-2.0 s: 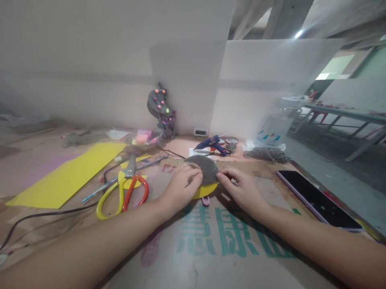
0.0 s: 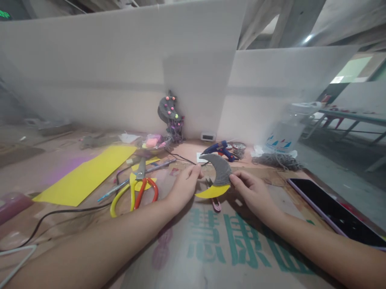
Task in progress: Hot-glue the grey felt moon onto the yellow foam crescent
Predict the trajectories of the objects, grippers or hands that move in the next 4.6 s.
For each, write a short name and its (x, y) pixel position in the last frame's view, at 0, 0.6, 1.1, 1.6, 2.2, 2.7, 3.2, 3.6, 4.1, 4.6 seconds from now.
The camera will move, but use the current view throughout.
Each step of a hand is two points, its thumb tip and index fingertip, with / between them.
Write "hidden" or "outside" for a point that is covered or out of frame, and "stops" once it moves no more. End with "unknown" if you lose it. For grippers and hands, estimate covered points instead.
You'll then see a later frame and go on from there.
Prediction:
grey and yellow crescent moon: (220, 175) (218, 177) (215, 179) (211, 179) (205, 173) (206, 174) (211, 180) stops
pink thread snips: (216, 203) (216, 203) (216, 203) (216, 203) (216, 194) (226, 184) (236, 182) (237, 182) (240, 180) (232, 187)
left hand: (200, 167)/(202, 177) (210, 171)/(213, 179) (215, 179)/(213, 187) (213, 176)/(206, 184) (207, 168)/(202, 179) (208, 169)/(202, 180) (214, 177)/(206, 186) stops
right hand: (230, 176)/(229, 184) (228, 177)/(227, 185) (225, 179)/(226, 188) (232, 176)/(230, 180) (219, 210)/(222, 209) (232, 190)/(218, 180) (224, 183)/(220, 181) (226, 182)/(227, 188) (228, 178)/(223, 175) (221, 188)/(218, 187)

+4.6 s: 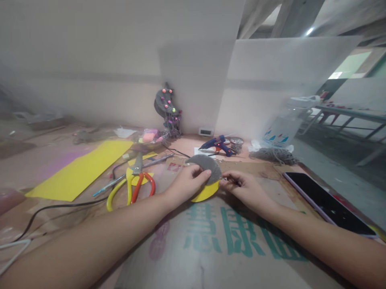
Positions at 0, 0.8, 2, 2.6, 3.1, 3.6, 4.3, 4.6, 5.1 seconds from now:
pink thread snips: (230, 181) (233, 178) (235, 174) (208, 203) (214, 203) stops
left hand: (212, 172)/(202, 182) (213, 173)/(208, 184) (212, 172)/(207, 182) (206, 164)/(197, 176) (212, 171)/(208, 183) (214, 176)/(210, 181) (213, 173)/(207, 181) (213, 173)/(208, 181) (207, 168)/(200, 177)
right hand: (219, 182)/(215, 181) (223, 176)/(218, 180) (224, 173)/(219, 171) (219, 190)/(214, 178) (218, 180)/(217, 185) (219, 179)/(218, 184) (220, 177)/(220, 184) (221, 176)/(221, 183) (222, 177)/(222, 180)

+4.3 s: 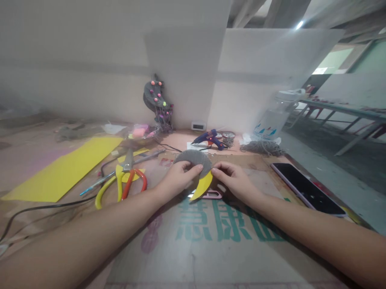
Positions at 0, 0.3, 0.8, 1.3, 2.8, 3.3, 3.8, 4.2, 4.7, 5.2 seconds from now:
grey and yellow crescent moon: (201, 169) (202, 170) (197, 165) (191, 161) stops
blue hot glue gun: (208, 138) (208, 138) (208, 138) (208, 138) (235, 163) stops
left hand: (204, 166)/(199, 174) (204, 166)/(200, 174) (198, 161)/(192, 171) (194, 157)/(186, 165) stops
right hand: (210, 170)/(211, 176) (211, 169)/(212, 175) (213, 169)/(213, 173) (218, 145)/(217, 137) (228, 168)/(233, 177) (227, 169)/(233, 176) stops

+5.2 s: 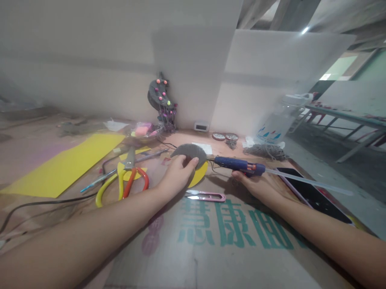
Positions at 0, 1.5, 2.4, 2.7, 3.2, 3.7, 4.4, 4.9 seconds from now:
grey and yellow crescent moon: (196, 161) (196, 161) (195, 161) (195, 161) (200, 165) stops
blue hot glue gun: (239, 165) (241, 157) (214, 140) stops
right hand: (231, 170)/(237, 177) (236, 161)/(237, 171) (216, 148)/(220, 147) (219, 162)/(218, 153) (214, 167)/(215, 170) (216, 163)/(216, 169) (220, 166)/(219, 162) (215, 168)/(217, 170)

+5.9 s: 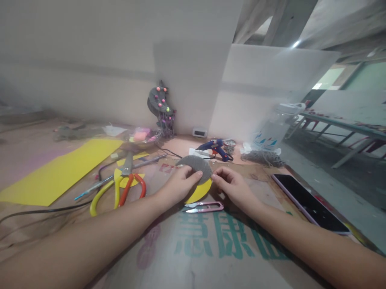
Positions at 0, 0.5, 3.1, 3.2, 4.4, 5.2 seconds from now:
right hand: (211, 175)/(215, 180) (222, 165)/(222, 165) (212, 175)/(213, 175) (214, 174)/(214, 178) (221, 166)/(219, 164) (212, 176)/(216, 188)

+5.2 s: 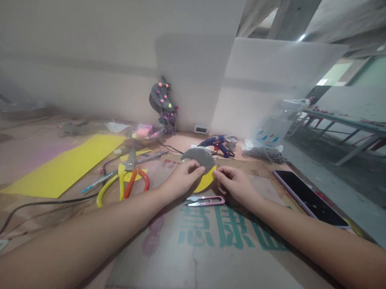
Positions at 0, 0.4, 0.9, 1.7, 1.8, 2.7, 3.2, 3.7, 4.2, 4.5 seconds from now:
right hand: (213, 171)/(218, 183) (212, 172)/(216, 183) (217, 167)/(216, 160) (219, 165)/(218, 170) (219, 164)/(219, 169) (217, 168)/(215, 169) (228, 158)/(217, 160) (228, 161)/(220, 160) (225, 163)/(224, 177) (217, 170)/(216, 172)

